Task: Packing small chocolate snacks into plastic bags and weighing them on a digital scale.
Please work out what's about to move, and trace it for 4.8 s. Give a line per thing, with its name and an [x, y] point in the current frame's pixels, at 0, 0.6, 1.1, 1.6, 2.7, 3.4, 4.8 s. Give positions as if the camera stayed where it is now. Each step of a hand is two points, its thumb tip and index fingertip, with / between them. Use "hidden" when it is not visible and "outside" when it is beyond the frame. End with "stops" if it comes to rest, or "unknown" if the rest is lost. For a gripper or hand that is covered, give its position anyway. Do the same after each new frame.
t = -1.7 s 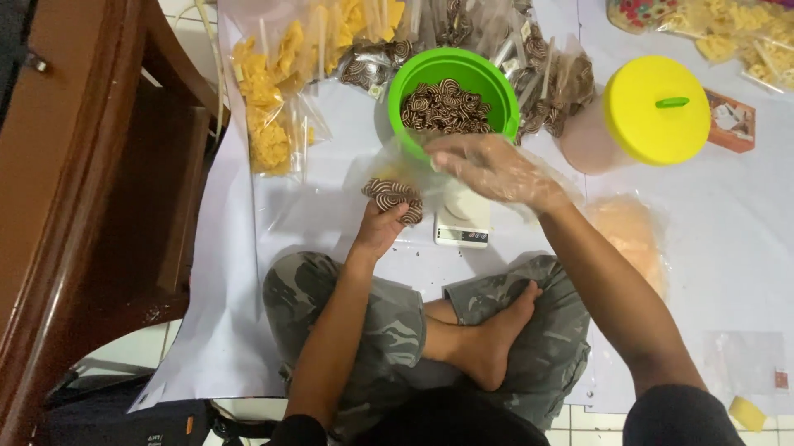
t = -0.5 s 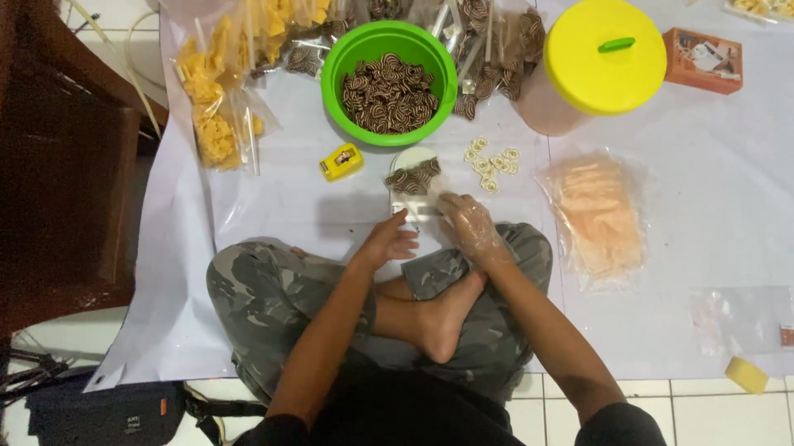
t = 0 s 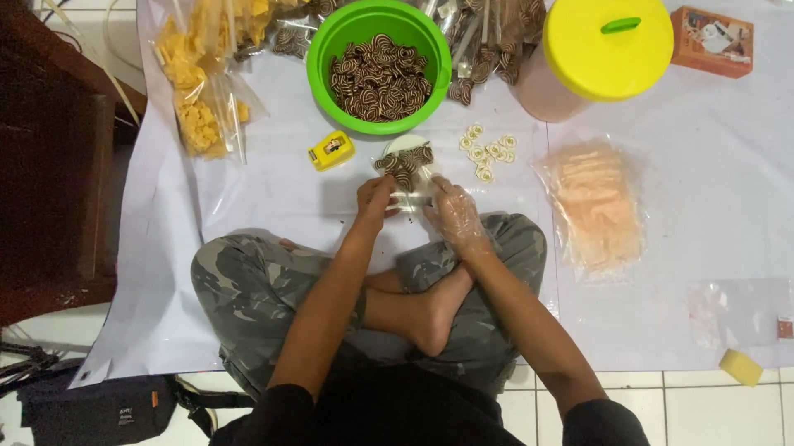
clear plastic bag of chocolate swirl snacks: [404, 167] [413, 160] [409, 160] [409, 158] [309, 191] [312, 170] [343, 190]
left hand: [393, 178]/[388, 182] [409, 189]/[409, 192] [349, 201]/[360, 215] [356, 205]/[363, 214] [282, 166]/[298, 173] [281, 155]/[304, 154] [327, 169]/[352, 170]
right hand: [425, 210]/[430, 191] [435, 208]/[436, 192] [451, 227]/[441, 219] [423, 195]/[422, 180] [360, 99]/[355, 106] [377, 91]/[381, 97] [348, 129]/[326, 116]

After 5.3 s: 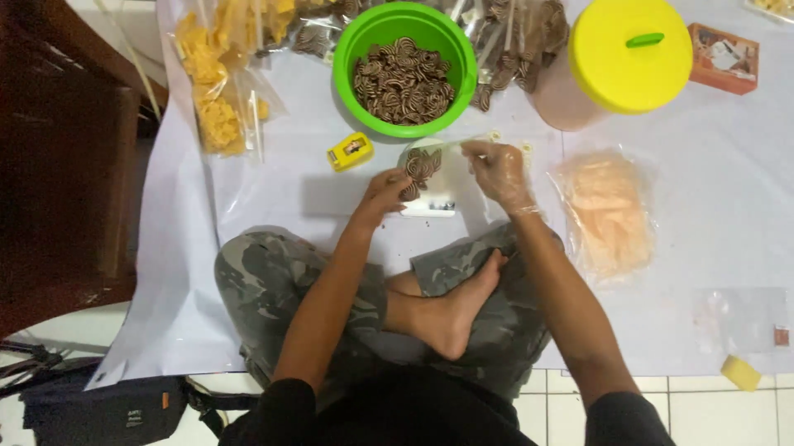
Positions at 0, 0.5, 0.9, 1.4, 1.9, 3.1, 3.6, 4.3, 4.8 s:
clear plastic bag of chocolate swirl snacks: [423, 168] [430, 168] [428, 163] [427, 165] [436, 169] [376, 235] [364, 226] [369, 228] [372, 216]
small white and gold label: hidden hidden hidden hidden hidden hidden hidden [516, 132] [410, 190]
left hand: [412, 179]/[402, 172] [408, 176]/[401, 161] [356, 204]/[359, 201] [355, 208]/[359, 205] [361, 212]/[367, 209] [362, 215]/[386, 237] [352, 207]/[373, 208] [353, 203]/[373, 201] [342, 198]/[373, 197]
right hand: [475, 160]/[463, 150] [491, 182]/[479, 174] [511, 185]/[504, 172] [503, 189]/[515, 162] [491, 154]/[489, 151] [514, 161]/[497, 146] [518, 141]/[525, 142] [522, 138]/[524, 137] [427, 187]/[422, 183]

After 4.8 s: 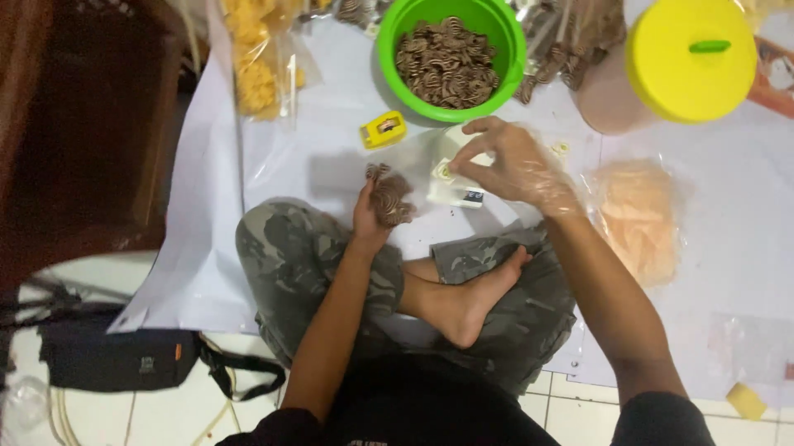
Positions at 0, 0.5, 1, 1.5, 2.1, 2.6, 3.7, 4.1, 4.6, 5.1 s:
clear plastic bag of chocolate swirl snacks: [392, 196] [395, 190] [392, 191] [401, 201] [454, 228] [453, 237] [452, 230] [462, 221] [465, 230] [467, 222]
small white and gold label: [443, 170] hidden hidden hidden [449, 254] [444, 266] hidden hidden [464, 263] hidden
left hand: [366, 172]/[397, 176] [373, 172]/[399, 184] [364, 171]/[397, 172] [394, 200]/[413, 189] [389, 273]/[393, 196] [410, 205]/[424, 202] [398, 198]/[418, 212] [428, 223]/[433, 205] [419, 211]/[433, 209] [424, 211]/[435, 198]
right hand: [461, 169]/[456, 165] [397, 181]/[415, 172] [396, 179]/[414, 171] [433, 144]/[414, 136] [508, 200]/[488, 194] [526, 208]/[495, 197] [535, 215]/[515, 208] [517, 221]/[518, 189] [528, 200]/[519, 192] [522, 208]/[522, 186]

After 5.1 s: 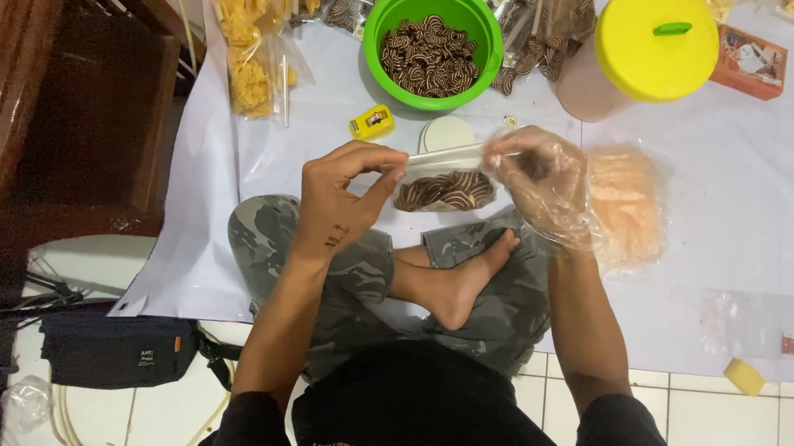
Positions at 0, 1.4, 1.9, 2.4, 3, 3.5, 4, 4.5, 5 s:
clear plastic bag of chocolate swirl snacks: [444, 187] [430, 180] [435, 195] [423, 210] [430, 215] [441, 227] [444, 214] [450, 200] [436, 201]
small white and gold label: hidden hidden hidden [418, 215] [415, 221] [420, 229] [433, 216] [444, 203] [431, 206]
left hand: [399, 166]/[407, 151] [392, 159]/[411, 157] [417, 173]/[420, 178] [405, 163]/[413, 166] [422, 165]/[428, 185] [425, 173]/[434, 189] [432, 169]/[440, 185] [351, 125]/[348, 115] [362, 127]/[358, 133]
right hand: [490, 163]/[488, 142] [488, 174]/[482, 166] [470, 194]/[463, 173] [450, 191]/[444, 189] [467, 219]/[459, 215] [480, 242]/[479, 241] [459, 214]/[445, 203] [485, 195]/[470, 193] [467, 199]/[454, 195]

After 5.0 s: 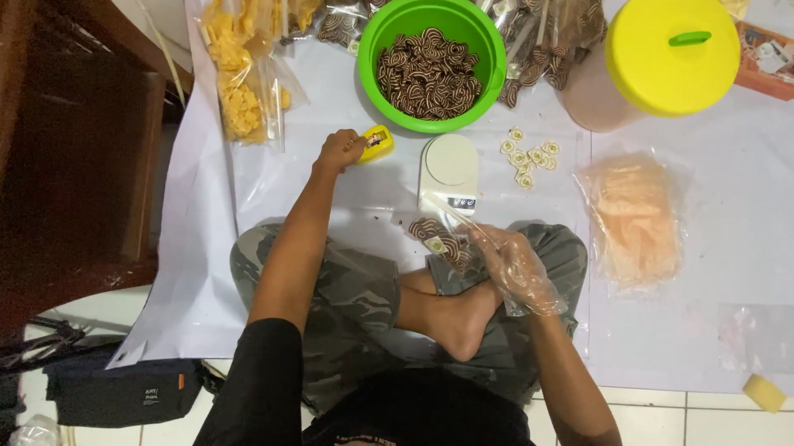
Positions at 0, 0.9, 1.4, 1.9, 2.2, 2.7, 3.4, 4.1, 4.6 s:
clear plastic bag of chocolate swirl snacks: [440, 239] [445, 250] [440, 255] [438, 256] [447, 240] [459, 242] [478, 253] [478, 269] [488, 237]
small white and gold label: [435, 245] [438, 256] [434, 261] [430, 262] [440, 246] hidden hidden hidden hidden
left hand: [361, 141]/[358, 145] [362, 142]/[360, 150] [354, 152]/[351, 159] [347, 173]/[348, 178] [346, 166]/[349, 170] [436, 224]/[440, 227] [474, 233]/[459, 241] [471, 248]/[468, 241] [475, 227]/[464, 233]
right hand: [474, 239]/[460, 232] [476, 249]/[464, 242] [473, 252]/[459, 246] [471, 254]/[461, 249] [486, 228]/[477, 223] [475, 237]/[462, 222] [499, 258]/[479, 234] [509, 256]/[499, 251] [505, 254]/[515, 203]

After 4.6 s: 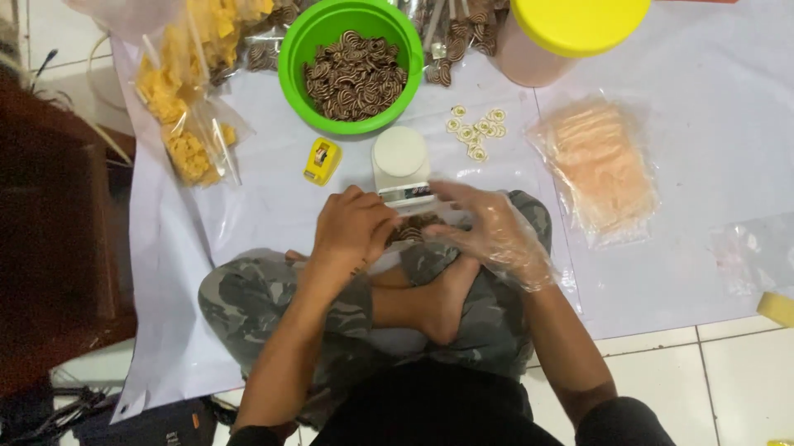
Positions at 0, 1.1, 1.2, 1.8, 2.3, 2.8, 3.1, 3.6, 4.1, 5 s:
clear plastic bag of chocolate swirl snacks: [413, 223] [467, 26] [467, 31] [460, 71] [457, 63] [411, 25] [384, 2] outside hidden hidden
small white and gold label: hidden [481, 16] [483, 35] [469, 83] [470, 80] hidden hidden hidden hidden hidden
empty clear plastic bag: hidden hidden hidden hidden hidden hidden hidden hidden [580, 173] [600, 180]
left hand: [400, 217]/[395, 224] outside/[445, 2] [448, 4]/outside [438, 106]/[429, 107] [449, 82]/[443, 92] unknown
right hand: [430, 236]/[430, 185] [487, 190]/[486, 176] [489, 194]/[489, 177] [573, 191]/[574, 180] [571, 201]/[572, 193] [577, 209]/[577, 200] [576, 213]/[575, 204] [581, 210]/[582, 203] [581, 219]/[611, 201] [645, 169]/[649, 171]

